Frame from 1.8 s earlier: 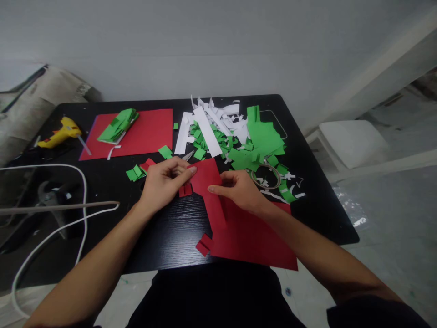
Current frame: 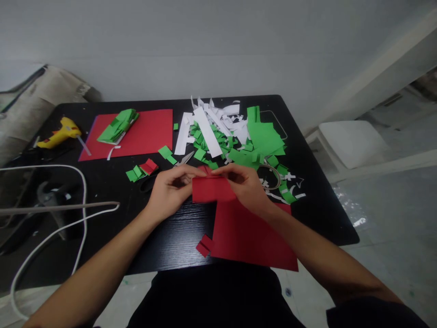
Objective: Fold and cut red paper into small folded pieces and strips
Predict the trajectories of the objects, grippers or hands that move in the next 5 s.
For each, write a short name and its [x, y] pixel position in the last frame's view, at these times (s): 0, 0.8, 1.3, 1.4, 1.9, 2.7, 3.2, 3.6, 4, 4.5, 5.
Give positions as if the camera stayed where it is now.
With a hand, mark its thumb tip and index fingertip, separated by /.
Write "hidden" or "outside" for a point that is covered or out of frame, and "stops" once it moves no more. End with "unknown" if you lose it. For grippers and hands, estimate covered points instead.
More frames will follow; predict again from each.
creased red paper cutout: [210, 187] [210, 178] [208, 180] [208, 180] [208, 178] [204, 180] [205, 181] [207, 183] stops
left hand: [204, 181]/[204, 178] [207, 178]/[203, 170] [202, 178]/[201, 173] [202, 179]/[201, 174] [200, 176]/[205, 175] [203, 176]/[195, 171] [205, 176]/[194, 173] [210, 179]/[207, 175] [211, 180]/[209, 177] [211, 181]/[209, 180] [213, 184]/[210, 179]
right hand: [214, 179]/[211, 175] [210, 183]/[211, 164] [211, 184]/[214, 174] [211, 186]/[214, 177] [213, 181]/[208, 181] [214, 184]/[203, 179] [209, 181]/[217, 167] [210, 180]/[212, 177] stops

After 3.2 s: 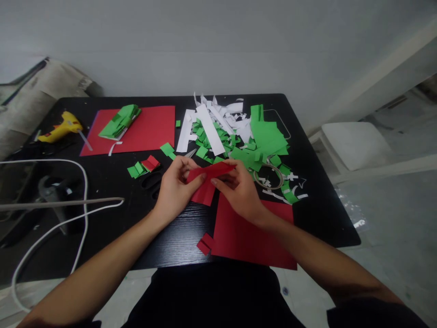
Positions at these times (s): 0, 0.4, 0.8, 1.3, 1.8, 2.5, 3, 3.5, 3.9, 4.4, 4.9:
left hand: [208, 174]/[196, 170] [213, 177]/[209, 173] [214, 179]/[211, 175] [214, 179]/[211, 178] [215, 182]/[212, 177] [211, 178]/[209, 174] [214, 181]/[208, 174] [215, 176]/[208, 176] [211, 177]/[208, 175] [210, 178]/[207, 173] [213, 179]/[205, 171]
right hand: [211, 179]/[220, 165] [213, 178]/[215, 175] [213, 179]/[215, 177] [214, 179]/[215, 177] [214, 178]/[215, 177] [212, 180]/[212, 173] stops

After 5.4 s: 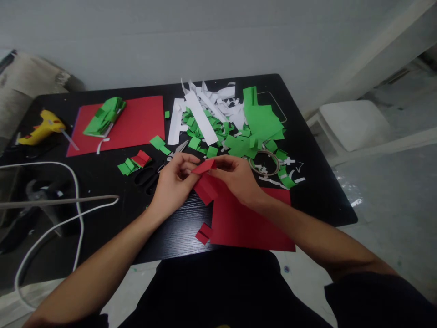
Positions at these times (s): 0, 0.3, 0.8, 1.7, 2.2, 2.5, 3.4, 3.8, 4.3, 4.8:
creased red paper cutout: [204, 178] [205, 179] [195, 170] [201, 179] [201, 177] [201, 177] [203, 180] [203, 175] [210, 178] [215, 177]

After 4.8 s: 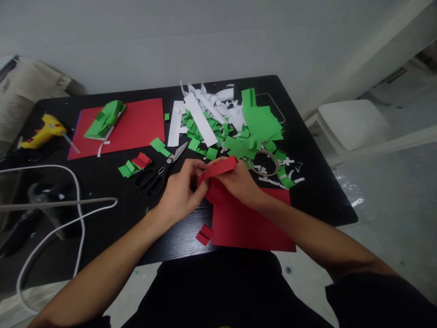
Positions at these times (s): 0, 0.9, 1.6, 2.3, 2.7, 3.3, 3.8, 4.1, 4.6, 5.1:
creased red paper cutout: [215, 179] [212, 181] [214, 179] [214, 180] [214, 180] [211, 179] [207, 176] [209, 169] stops
left hand: [205, 180]/[206, 168] [197, 172]/[208, 153] [190, 166]/[194, 160] [182, 169]/[199, 158] [192, 169]/[196, 167] [189, 177]/[194, 177] [188, 173]/[195, 167] [201, 171]/[196, 163] [207, 172]/[203, 177] [206, 173]/[205, 177]

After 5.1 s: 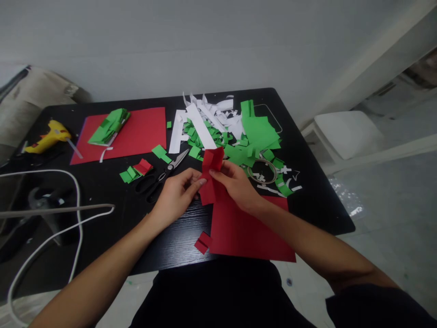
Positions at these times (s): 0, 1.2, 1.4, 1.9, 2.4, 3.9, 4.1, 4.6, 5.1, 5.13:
creased red paper cutout: [210, 176] [206, 184] [204, 185] [209, 178] [207, 177] [208, 178] [209, 178] [204, 180] stops
left hand: [206, 180]/[204, 183] [184, 176]/[192, 178] [182, 173]/[189, 177] [204, 183]/[200, 183] [205, 180]/[202, 186] [203, 177]/[197, 179] [204, 181]/[200, 181] [198, 178]/[200, 178] stops
right hand: [208, 171]/[210, 169] [207, 179]/[204, 179] [203, 183]/[204, 180] [208, 177]/[210, 170] [207, 176]/[209, 169] [204, 175]/[208, 167] [205, 175]/[209, 168] [203, 180]/[209, 169] [206, 173]/[204, 173] [205, 173]/[204, 172]

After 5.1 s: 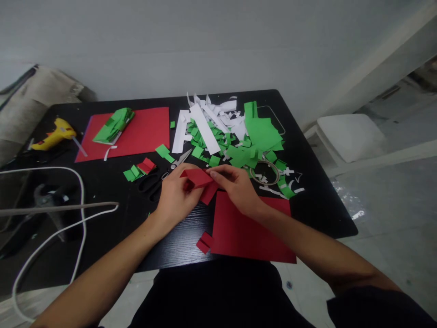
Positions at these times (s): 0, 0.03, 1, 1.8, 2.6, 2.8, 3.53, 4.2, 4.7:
creased red paper cutout: [204, 182] [204, 182] [205, 184] [205, 182] [211, 176] [213, 176] [212, 174] [208, 169] [213, 169]
right hand: [209, 173]/[207, 173] [209, 173]/[207, 172] [208, 176]/[205, 170] [205, 187]/[203, 171] [211, 181]/[206, 170] [213, 177]/[210, 171] [213, 169]/[220, 161] [211, 175]/[209, 168] [212, 174]/[212, 177]

